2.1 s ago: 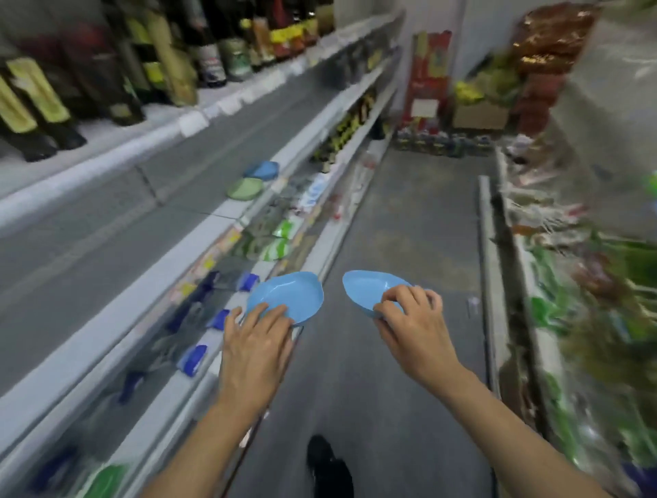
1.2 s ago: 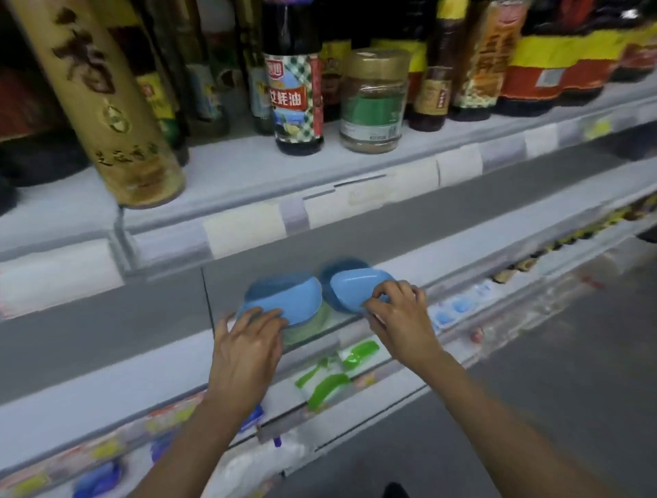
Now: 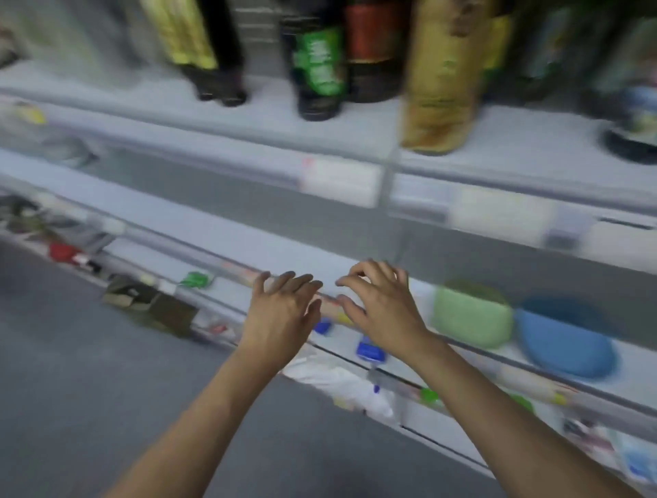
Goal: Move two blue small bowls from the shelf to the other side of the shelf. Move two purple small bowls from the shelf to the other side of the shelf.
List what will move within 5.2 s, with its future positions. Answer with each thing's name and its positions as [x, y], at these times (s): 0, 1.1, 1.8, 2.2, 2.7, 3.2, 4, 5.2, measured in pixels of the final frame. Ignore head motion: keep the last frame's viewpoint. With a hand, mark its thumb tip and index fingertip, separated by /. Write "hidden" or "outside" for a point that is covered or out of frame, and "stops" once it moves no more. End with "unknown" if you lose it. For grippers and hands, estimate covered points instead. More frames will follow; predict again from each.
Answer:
left hand: [312, 300]/[316, 286] outside outside outside outside outside outside outside
right hand: [342, 297]/[341, 286] outside outside outside outside outside outside outside

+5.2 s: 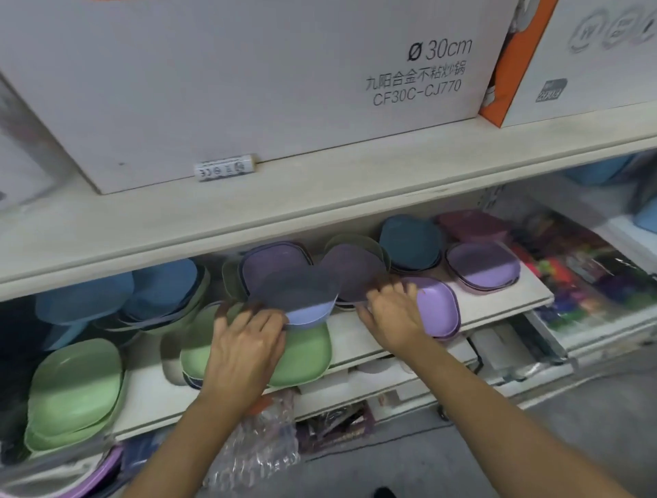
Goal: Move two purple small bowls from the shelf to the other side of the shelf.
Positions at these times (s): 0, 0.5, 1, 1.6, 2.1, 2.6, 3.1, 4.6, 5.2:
small periwinkle bowl: [296, 295] [265, 308] [286, 312] [289, 289] [284, 291] [300, 298] [298, 285] hidden hidden
small purple bowl: [353, 270] [349, 269] [358, 258] [360, 267] [352, 269] [352, 274] [355, 263] hidden hidden
left hand: [278, 328]/[277, 326] [260, 347]/[259, 342] [274, 348]/[276, 341] [284, 321]/[282, 318] [277, 322]/[277, 319] [286, 331]/[291, 326] [286, 316]/[286, 310] unknown
right hand: [361, 304]/[371, 302] [382, 311]/[363, 297] [386, 306]/[372, 297] [372, 272]/[380, 274] [377, 280]/[374, 284] [357, 308]/[364, 296] [385, 296]/[377, 281] unknown

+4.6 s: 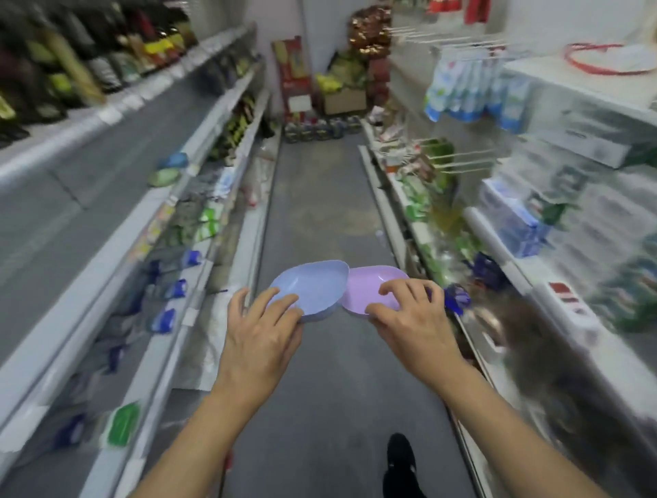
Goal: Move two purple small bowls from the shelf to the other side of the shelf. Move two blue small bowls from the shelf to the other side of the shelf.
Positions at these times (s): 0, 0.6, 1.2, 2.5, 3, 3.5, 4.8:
small periwinkle bowl: [310, 289] [183, 207] [176, 168] [156, 202] [154, 198] [154, 198] hidden
small purple bowl: [373, 290] [234, 174] [219, 139] [183, 132] [189, 136] [189, 125] hidden
left hand: [292, 319]/[292, 318] [190, 217]/[192, 218] [178, 173]/[180, 177] [179, 208]/[175, 202] [182, 153]/[180, 157] [183, 158]/[178, 159] outside
right hand: [384, 317]/[380, 314] [250, 195]/[247, 193] [232, 157]/[229, 154] [195, 143]/[192, 144] [204, 151]/[200, 152] [185, 155]/[179, 156] outside

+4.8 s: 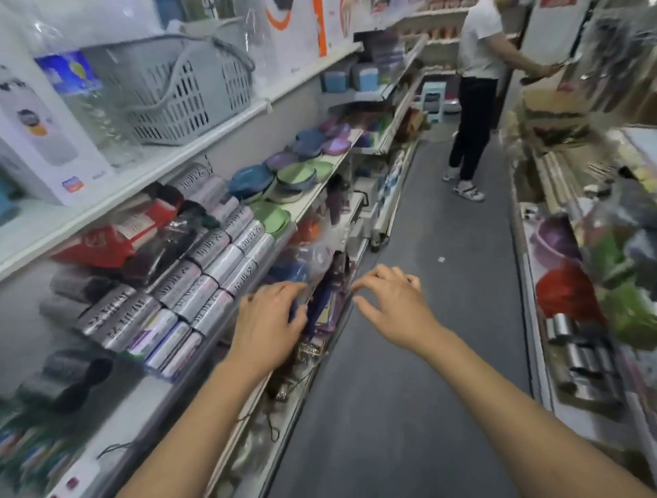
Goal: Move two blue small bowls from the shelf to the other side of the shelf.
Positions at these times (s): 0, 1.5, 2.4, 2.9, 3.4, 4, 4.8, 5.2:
small blue bowl: [244, 183] [244, 164] [249, 154] [256, 158] [276, 158] [358, 262] hidden hidden
small blue bowl: [259, 174] [259, 174] [253, 179] [262, 172] [282, 164] [317, 250] hidden hidden
left hand: [302, 306]/[306, 286] [249, 191]/[237, 182] [247, 176]/[244, 174] [257, 176]/[253, 185] [282, 181]/[279, 182] [370, 279]/[367, 283] unknown
right hand: [355, 295]/[351, 290] [297, 175]/[293, 179] [274, 187]/[273, 183] [278, 166]/[273, 165] [297, 164]/[295, 162] [321, 248]/[323, 248] unknown

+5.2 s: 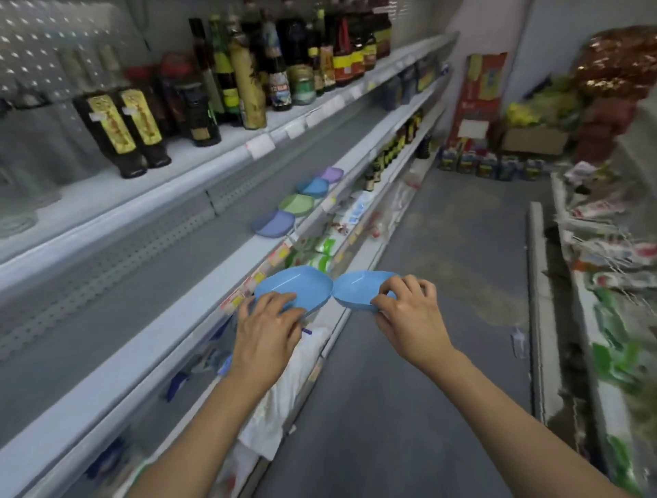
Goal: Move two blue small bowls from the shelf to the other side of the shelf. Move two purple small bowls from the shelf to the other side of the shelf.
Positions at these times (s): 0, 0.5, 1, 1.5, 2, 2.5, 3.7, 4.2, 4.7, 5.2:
small blue bowl: [295, 290] [305, 220] [287, 190] [305, 184] [314, 187] stops
small blue bowl: [363, 289] [355, 208] [325, 165] [326, 169] hidden hidden hidden hidden hidden hidden
left hand: [297, 323]/[300, 322] [307, 233]/[308, 233] [298, 197]/[297, 200] [314, 193]/[313, 192] [322, 206]/[316, 200] [283, 258]/[272, 260] unknown
right hand: [382, 311]/[380, 308] [368, 225]/[367, 221] [333, 183]/[332, 180] [328, 176]/[328, 176] [332, 179]/[330, 181] [280, 237]/[273, 241] unknown

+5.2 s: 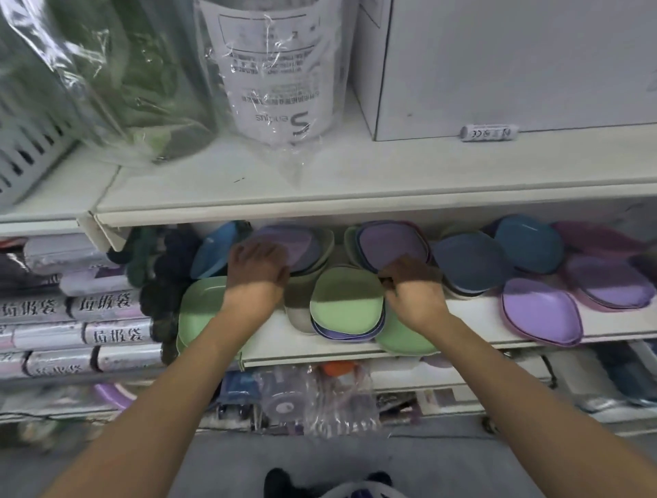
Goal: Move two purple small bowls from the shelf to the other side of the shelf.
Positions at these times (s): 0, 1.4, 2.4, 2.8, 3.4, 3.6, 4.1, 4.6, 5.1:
small purple bowl: [281, 246] outside hidden hidden hidden hidden hidden hidden hidden
small purple bowl: [393, 245] [35, 351] hidden hidden hidden hidden hidden hidden hidden
left hand: [277, 273]/[275, 268] outside unknown
right hand: [388, 284]/[386, 281] [15, 412]/outside unknown

